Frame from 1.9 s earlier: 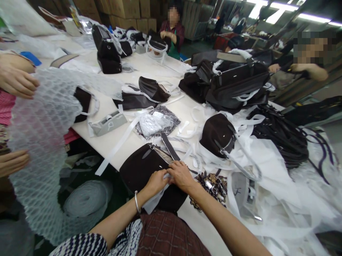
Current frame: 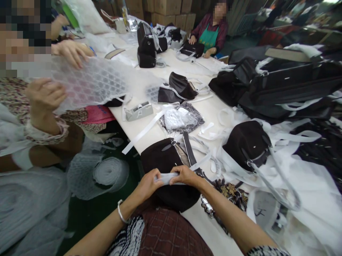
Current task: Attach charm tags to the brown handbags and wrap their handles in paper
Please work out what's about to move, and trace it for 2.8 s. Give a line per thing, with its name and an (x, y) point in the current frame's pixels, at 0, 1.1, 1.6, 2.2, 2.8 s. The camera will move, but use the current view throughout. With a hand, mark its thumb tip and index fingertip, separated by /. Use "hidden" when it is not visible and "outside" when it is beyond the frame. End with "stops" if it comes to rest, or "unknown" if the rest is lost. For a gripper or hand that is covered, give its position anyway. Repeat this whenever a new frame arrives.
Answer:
brown handbag: (166, 165) (171, 168) (173, 168) (176, 171) (164, 161)
left hand: (161, 181)/(160, 180) (161, 186)/(165, 181) (164, 185)/(165, 182) (167, 187)/(169, 182) (163, 188)/(168, 182)
right hand: (170, 184)/(171, 178) (300, 253)/(291, 252) outside (257, 239)/(254, 242) (169, 178)/(173, 178)

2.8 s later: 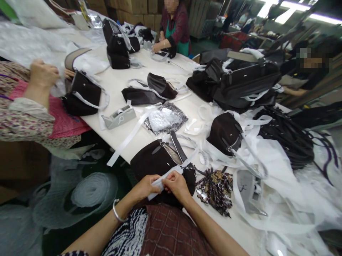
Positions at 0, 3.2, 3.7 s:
brown handbag: (158, 165) (141, 66) (148, 68)
white paper handle wrap: (165, 181) (163, 59) hidden
left hand: (160, 192)/(164, 185) (165, 89)/(163, 94) (219, 147)/(226, 144)
right hand: (164, 181)/(168, 179) (201, 183)/(196, 181) (202, 183)/(201, 180)

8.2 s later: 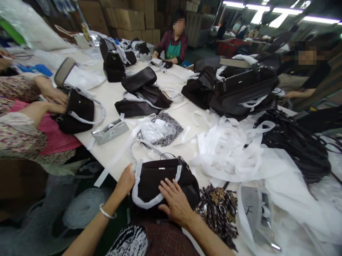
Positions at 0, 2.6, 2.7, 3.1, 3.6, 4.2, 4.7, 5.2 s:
brown handbag: (163, 183) (208, 82) (218, 68) (237, 57) stops
right hand: (162, 206)/(159, 189) (276, 18)/(274, 29) outside/(296, 5) (207, 132)/(204, 132) (227, 185)/(223, 183) (196, 203)/(194, 194) unknown

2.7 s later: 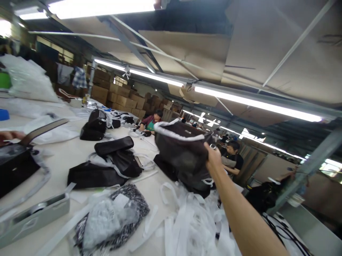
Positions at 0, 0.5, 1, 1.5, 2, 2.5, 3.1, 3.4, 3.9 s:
brown handbag: (182, 148) (192, 144) stops
pile of long white paper strips: (195, 224) (195, 224) (195, 224) (195, 224) (195, 224) (195, 224) (195, 224) (195, 224) outside
right hand: (205, 142)/(206, 143) (173, 224)/(171, 221) outside outside unknown

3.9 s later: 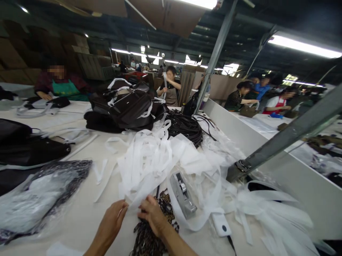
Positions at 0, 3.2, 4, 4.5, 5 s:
bundle of short white paper strips: (278, 217) (290, 207) (276, 198) (268, 187) (260, 176)
pile of long white paper strips: (145, 164) (143, 155) stops
left hand: (128, 208)/(128, 208) (162, 173)/(159, 162) (144, 177)/(145, 172) (149, 185)/(149, 183) (154, 206)/(158, 200)
right hand: (142, 201)/(138, 198) (271, 203)/(280, 207) (245, 203)/(239, 197) unknown

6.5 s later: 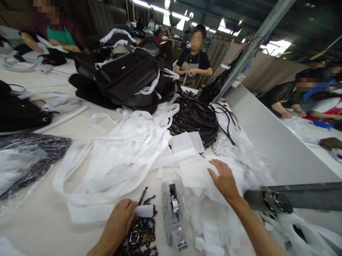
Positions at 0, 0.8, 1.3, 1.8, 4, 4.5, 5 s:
brown handbag: hidden hidden (41, 214) (45, 222) hidden hidden outside
pile of long white paper strips: (126, 153) (126, 153) (126, 153) (126, 153) (83, 229) (89, 174) (86, 228)
left hand: (133, 212)/(139, 206) (133, 195)/(133, 195) (113, 192)/(115, 193) (93, 221)/(97, 208) unknown
right hand: (211, 169)/(211, 162) (173, 145)/(174, 141) (187, 155)/(187, 151) (166, 153)/(167, 151) outside/(70, 231) (73, 168)/(77, 162) (52, 243)/(63, 240)

